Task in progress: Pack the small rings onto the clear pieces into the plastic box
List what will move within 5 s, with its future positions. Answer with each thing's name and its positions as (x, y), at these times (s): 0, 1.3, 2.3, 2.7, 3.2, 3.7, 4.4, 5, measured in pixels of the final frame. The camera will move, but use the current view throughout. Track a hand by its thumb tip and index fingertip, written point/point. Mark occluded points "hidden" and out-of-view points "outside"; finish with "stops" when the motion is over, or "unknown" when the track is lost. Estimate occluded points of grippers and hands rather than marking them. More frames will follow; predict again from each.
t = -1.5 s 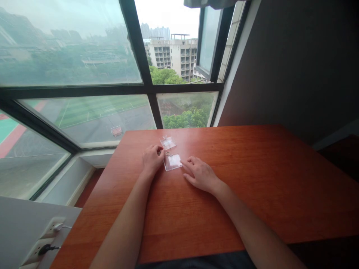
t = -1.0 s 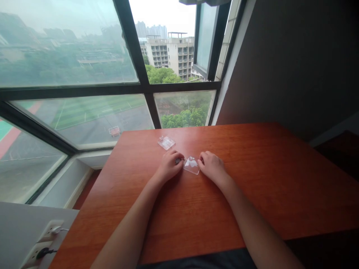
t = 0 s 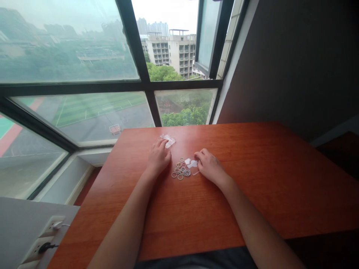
clear plastic lid with white print: (192, 166) (201, 159) (197, 152) stops
clear plastic box: (168, 141) (178, 152) (184, 153) stops
left hand: (168, 152)/(169, 142) (177, 159)/(177, 160) (182, 161)/(184, 162) (182, 160)/(185, 161) (175, 157)/(178, 157) (176, 181)/(173, 175) (180, 168)/(181, 169) (180, 167)/(181, 168)
right hand: (200, 161)/(195, 160) (211, 158)/(203, 153) (199, 159)/(202, 154) (201, 159)/(203, 158) (202, 156)/(202, 154) (184, 175)/(183, 173) (190, 167)/(191, 170) (196, 164)/(194, 165)

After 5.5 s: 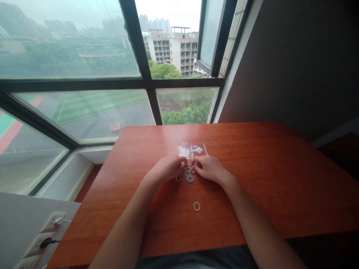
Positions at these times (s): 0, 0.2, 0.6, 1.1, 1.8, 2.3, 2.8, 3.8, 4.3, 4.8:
left hand: (183, 167)/(186, 167) (181, 168)/(183, 170) (182, 167)/(183, 168) (180, 165)/(181, 167) (178, 169)/(179, 171) (181, 166)/(182, 168) (188, 161)/(189, 163) (176, 149)/(177, 150) stops
right hand: (196, 166)/(192, 166) (196, 167)/(193, 167) (196, 168)/(191, 168) (194, 179)/(194, 180) (193, 170)/(192, 171) (195, 167)/(193, 168) (193, 161)/(192, 162) (193, 165)/(188, 160) (195, 161)/(190, 155) (197, 163)/(195, 163)

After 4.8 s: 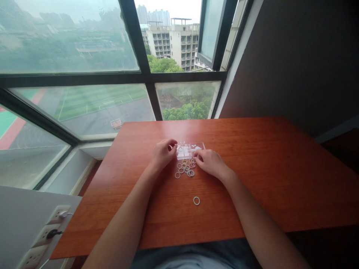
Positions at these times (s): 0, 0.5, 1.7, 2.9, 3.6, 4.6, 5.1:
small pale ring: (196, 200) (196, 200) (189, 176) hidden hidden hidden hidden
small pale ring: hidden hidden hidden (192, 149) (182, 141) hidden hidden
left hand: (176, 146)/(177, 145) (176, 146)/(177, 145) (176, 147)/(179, 145) (188, 154)/(190, 155) (180, 140)/(181, 141) (172, 143)/(173, 143) (174, 145)/(176, 145)
right hand: (197, 158)/(195, 159) (194, 161)/(194, 162) (192, 173)/(191, 176) (195, 153)/(194, 153) (196, 154)/(195, 154) (197, 167)/(194, 168) (195, 162)/(192, 162)

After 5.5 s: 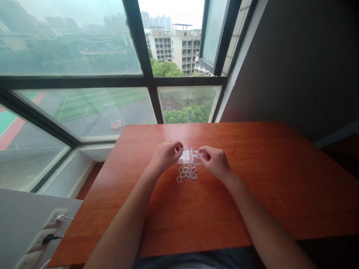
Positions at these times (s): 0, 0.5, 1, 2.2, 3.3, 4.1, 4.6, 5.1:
small pale ring: hidden hidden hidden hidden (189, 174) (193, 153) (196, 154) (183, 148)
left hand: (182, 150)/(183, 151) (195, 155)/(196, 156) (191, 155)/(192, 156) (180, 146)/(180, 145) (180, 147)/(181, 146) (190, 152)/(190, 155) (196, 155)/(197, 157) (182, 149)/(184, 150)
right hand: (200, 155)/(199, 155) (199, 156)/(197, 154) (199, 157)/(198, 157) (197, 160)/(195, 160) (192, 177)/(190, 180) (196, 157)/(195, 157) stops

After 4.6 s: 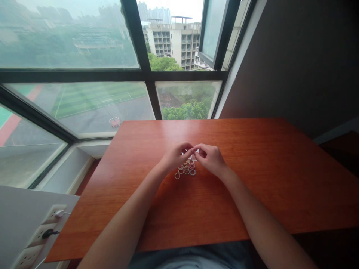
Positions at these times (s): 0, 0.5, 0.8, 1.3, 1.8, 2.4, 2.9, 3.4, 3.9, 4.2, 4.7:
small pale ring: (194, 150) (181, 144) hidden hidden hidden hidden hidden hidden hidden hidden hidden
small pale ring: hidden hidden hidden hidden hidden hidden (187, 172) (188, 162) (192, 152) (193, 150) (190, 149)
left hand: (194, 151)/(195, 154) (180, 146)/(182, 146) (176, 143)/(178, 142) (176, 144)/(178, 143) (176, 145)/(179, 144) (176, 145)/(178, 144) (177, 146)/(180, 145) (177, 147)/(180, 146) (189, 148)/(188, 154) (194, 152)/(194, 155) (189, 152)/(190, 153)
right hand: (196, 153)/(193, 152) (195, 154)/(193, 153) (195, 155)/(193, 154) (195, 158)/(192, 158) (194, 164)/(192, 165) (192, 169)/(189, 170) (192, 171)/(192, 175) (192, 167)/(190, 168) (194, 157)/(193, 157) (194, 155)/(192, 155) (195, 154)/(191, 153)

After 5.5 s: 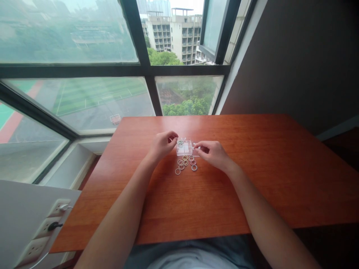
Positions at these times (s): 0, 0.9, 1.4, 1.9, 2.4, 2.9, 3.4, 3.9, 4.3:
small pale ring: hidden (193, 167) (193, 153) (195, 146) (194, 148) (195, 146) (177, 137) hidden hidden
left hand: (177, 139)/(178, 139) (178, 142)/(180, 142) (178, 142)/(181, 142) (185, 147)/(188, 147) (190, 151)/(194, 151) (190, 151)/(194, 152) (173, 137)/(174, 137) (177, 141)/(178, 140) (178, 144)/(180, 142)
right hand: (197, 151)/(195, 151) (198, 170)/(198, 170) (196, 158)/(196, 158) (196, 152)/(198, 151) (194, 152)/(196, 151) (195, 152)/(196, 151) (196, 151)/(196, 152) (198, 157)/(195, 158) (194, 164)/(189, 166)

